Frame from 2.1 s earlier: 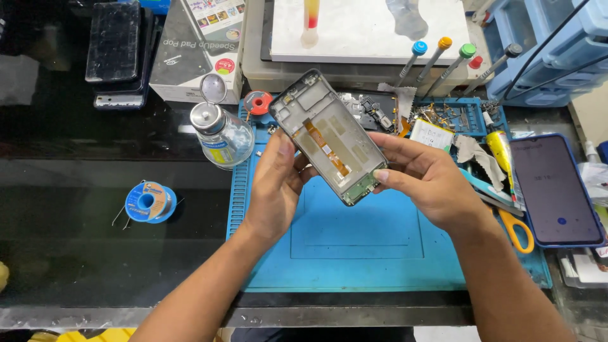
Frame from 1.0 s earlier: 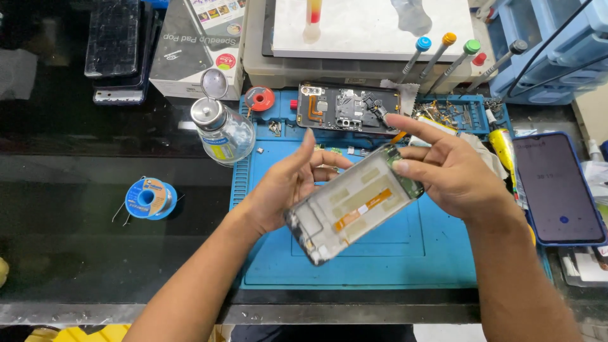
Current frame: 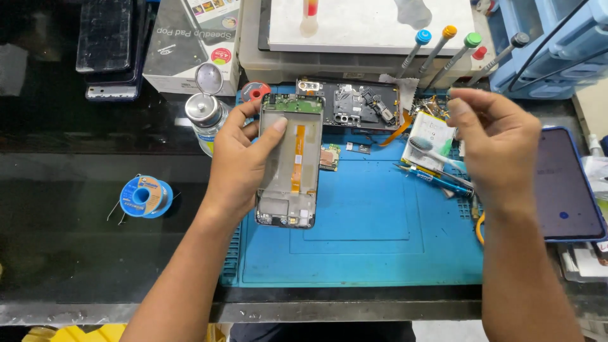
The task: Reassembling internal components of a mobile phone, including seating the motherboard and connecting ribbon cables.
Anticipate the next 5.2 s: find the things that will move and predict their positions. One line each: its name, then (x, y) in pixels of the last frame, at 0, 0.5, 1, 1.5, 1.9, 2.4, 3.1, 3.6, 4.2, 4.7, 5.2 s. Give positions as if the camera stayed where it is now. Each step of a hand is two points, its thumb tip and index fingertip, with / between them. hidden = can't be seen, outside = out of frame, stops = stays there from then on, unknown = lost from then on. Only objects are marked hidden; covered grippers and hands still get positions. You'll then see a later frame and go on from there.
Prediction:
phone mid-frame with green board: (290, 161) (310, 176) (311, 179) (320, 186) (329, 196) (325, 201) (333, 213) (340, 205) (345, 208) (351, 202) (355, 199)
wide orange ribbon cable: (399, 130) (403, 126) (405, 119) (408, 109) (344, 170) (331, 181) (346, 193) (349, 180) (341, 183) (345, 180) (355, 178)
left hand: (281, 120)/(269, 103) (308, 138)/(298, 119) (310, 140)/(301, 122) (317, 149)/(302, 122) (330, 149)/(339, 144) (335, 153)/(341, 150) (349, 173)/(355, 162) (339, 171)/(353, 145) (344, 179)/(347, 149) (344, 192)/(350, 143) (346, 176)/(353, 140)
right hand: (452, 104)/(450, 92) (382, 146)/(381, 143) (414, 127)/(409, 126) (410, 133)/(401, 136) (357, 194)/(348, 187) (347, 215)/(330, 193) (354, 166)/(352, 160) (373, 151)/(369, 148) (362, 161)/(361, 153) (366, 161)/(366, 152) (377, 154)/(375, 148)

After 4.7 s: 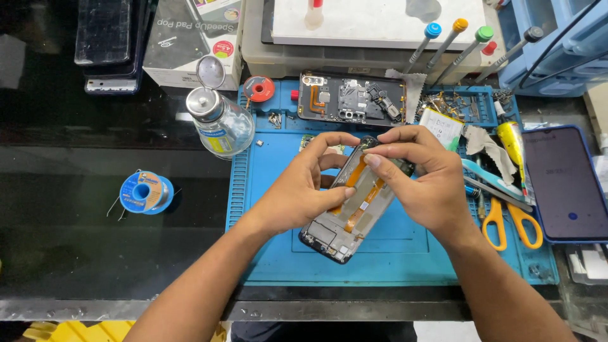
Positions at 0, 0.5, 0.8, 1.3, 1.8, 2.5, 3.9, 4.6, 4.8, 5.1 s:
phone mid-frame with green board: (355, 200) (359, 198) (356, 201) (358, 199) (355, 189) (376, 172) (345, 208) stops
wide orange ribbon cable: (352, 181) (363, 179) (379, 163) (379, 163) (409, 197) (415, 178) (344, 189) (349, 177) stops
left hand: (348, 190)/(355, 140) (351, 175)/(358, 137) (351, 160)/(364, 163) (356, 182)/(356, 197) (342, 157)/(344, 177) (209, 129)/(187, 117) (354, 182)/(359, 142) (354, 179)/(360, 136) (354, 181)/(361, 137) (356, 185)/(363, 138)
right hand: (371, 159)/(371, 150) (383, 152)/(380, 145) (405, 135)/(402, 131) (405, 133)/(404, 129) (403, 149)/(396, 166) (415, 136)/(404, 152) (383, 152)/(377, 139) (366, 152)/(364, 149) (371, 149)/(368, 142) (373, 164)/(373, 149)

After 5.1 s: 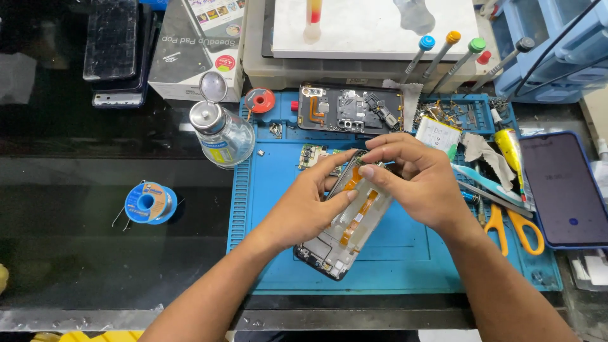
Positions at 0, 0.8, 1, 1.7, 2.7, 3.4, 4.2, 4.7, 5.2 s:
phone mid-frame with green board: (346, 216) (346, 214) (346, 215) (344, 213) (344, 217) (367, 208) (367, 209) (363, 209) (368, 161)
wide orange ribbon cable: (349, 189) (348, 191) (346, 194) (346, 193) (345, 195) (355, 202) (359, 203) (356, 202) (388, 144)
left hand: (354, 193)/(361, 148) (353, 187)/(353, 175) (350, 192)/(353, 178) (347, 193)/(349, 174) (349, 189)/(352, 161) (359, 195)/(363, 163) (364, 199)/(366, 166) (360, 194)/(363, 163) (313, 147)/(325, 138)
right hand: (371, 173)/(370, 158) (368, 168)/(366, 167) (363, 171)/(364, 165) (367, 166)/(366, 146) (358, 173)/(357, 151) (367, 182)/(373, 151) (372, 180)/(375, 155) (374, 180)/(374, 155) (420, 133)/(424, 109)

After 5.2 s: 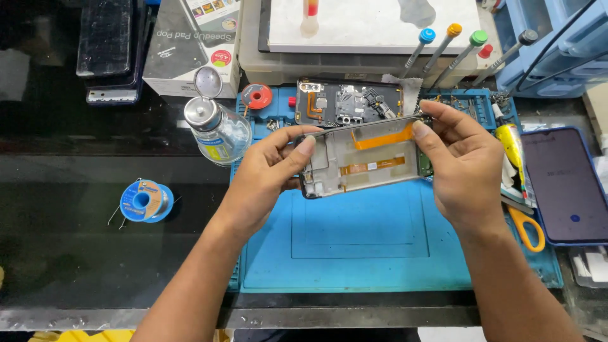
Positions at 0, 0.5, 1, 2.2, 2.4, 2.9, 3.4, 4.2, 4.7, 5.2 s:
phone mid-frame with green board: (366, 157) (365, 159) (372, 163) (363, 160) (354, 154) (348, 163) (361, 173) (358, 173) stops
wide orange ribbon cable: (386, 140) (391, 140) (397, 143) (408, 139) (388, 145) (365, 155) (382, 165) (369, 162) (366, 165) (367, 168)
left hand: (309, 142)/(322, 134) (325, 157)/(333, 129) (333, 164)/(341, 136) (317, 150)/(331, 130) (330, 158)/(301, 104) (334, 158)/(300, 114) (338, 165)/(319, 123) (334, 163)/(319, 133) (328, 157)/(321, 146) (331, 159)/(324, 149)
right hand: (418, 128)/(423, 103) (419, 130)/(424, 107) (427, 129)/(426, 110) (416, 138)/(421, 116) (406, 136)/(415, 120) (387, 155)/(400, 133) (370, 165)/(387, 149) (380, 157)/(390, 151) (401, 152)/(387, 151) (378, 170)/(386, 155)

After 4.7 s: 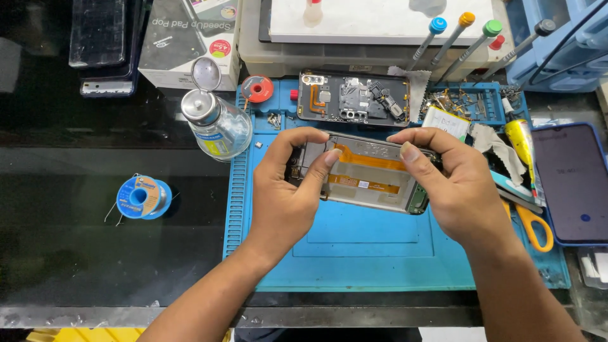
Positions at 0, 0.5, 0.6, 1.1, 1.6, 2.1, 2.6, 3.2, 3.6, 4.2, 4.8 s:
phone mid-frame with green board: (361, 173) (361, 174) (360, 174) (366, 185) (362, 207) (343, 203) (344, 210) (347, 220) (343, 207) (338, 198) (337, 204)
wide orange ribbon cable: (371, 161) (372, 165) (372, 165) (376, 172) (352, 198) (336, 187) (337, 191) (339, 211) (329, 200) (325, 192) (326, 195)
white phone battery with yellow edges: (445, 123) (445, 123) (445, 123) (445, 123) (445, 123) (445, 123) (445, 123) (445, 123) (445, 123) (440, 139) (486, 116)
left hand: (331, 153)/(325, 142) (334, 156)/(327, 145) (343, 161)/(322, 133) (347, 180)/(346, 168) (363, 184)/(368, 196) (342, 162)/(353, 158) (343, 164)/(357, 172) (351, 166)/(348, 184) (337, 152)/(311, 179) (329, 146)/(325, 173) (332, 150)/(333, 171)
right hand: (407, 148)/(393, 147) (383, 167)/(391, 151) (383, 168)/(390, 153) (378, 174)/(394, 122) (370, 197)/(384, 111) (383, 167)/(370, 147) (382, 169)/(369, 149) (382, 175)/(370, 157) (405, 154)/(393, 123) (446, 138)/(456, 97) (506, 102)/(504, 88)

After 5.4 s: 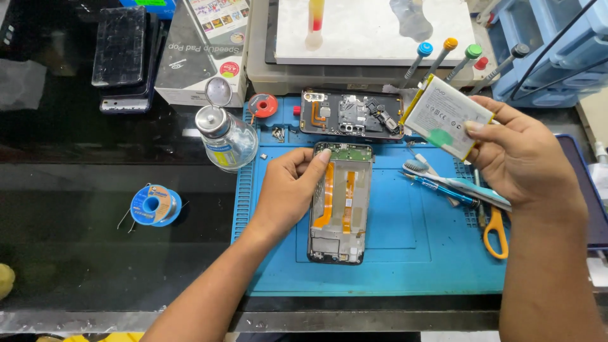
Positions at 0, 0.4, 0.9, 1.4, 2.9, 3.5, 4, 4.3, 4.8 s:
phone mid-frame with green board: (340, 203) (320, 183) (313, 204) (314, 233) stops
wide orange ribbon cable: (328, 197) (306, 180) (304, 191) (321, 218) (323, 215) stops
white phone battery with yellow edges: (447, 118) (483, 125) (461, 139) (442, 133) stops
black loudspeaker module: (381, 115) (381, 115) (381, 115) (384, 116) (382, 151) (385, 155) (422, 135) (399, 140) (391, 149)
left hand: (328, 153)/(321, 180) (299, 134)/(296, 162) (312, 150)/(310, 171) (346, 201)/(341, 196) (353, 193)/(337, 200) stops
right hand: (469, 126)/(471, 102) (503, 125)/(509, 112) (479, 134)/(487, 123) (400, 128)/(405, 112) (405, 158)/(399, 141) (413, 153)/(398, 149) (450, 126)/(438, 122) (428, 137)/(416, 132) (402, 164)/(404, 141)

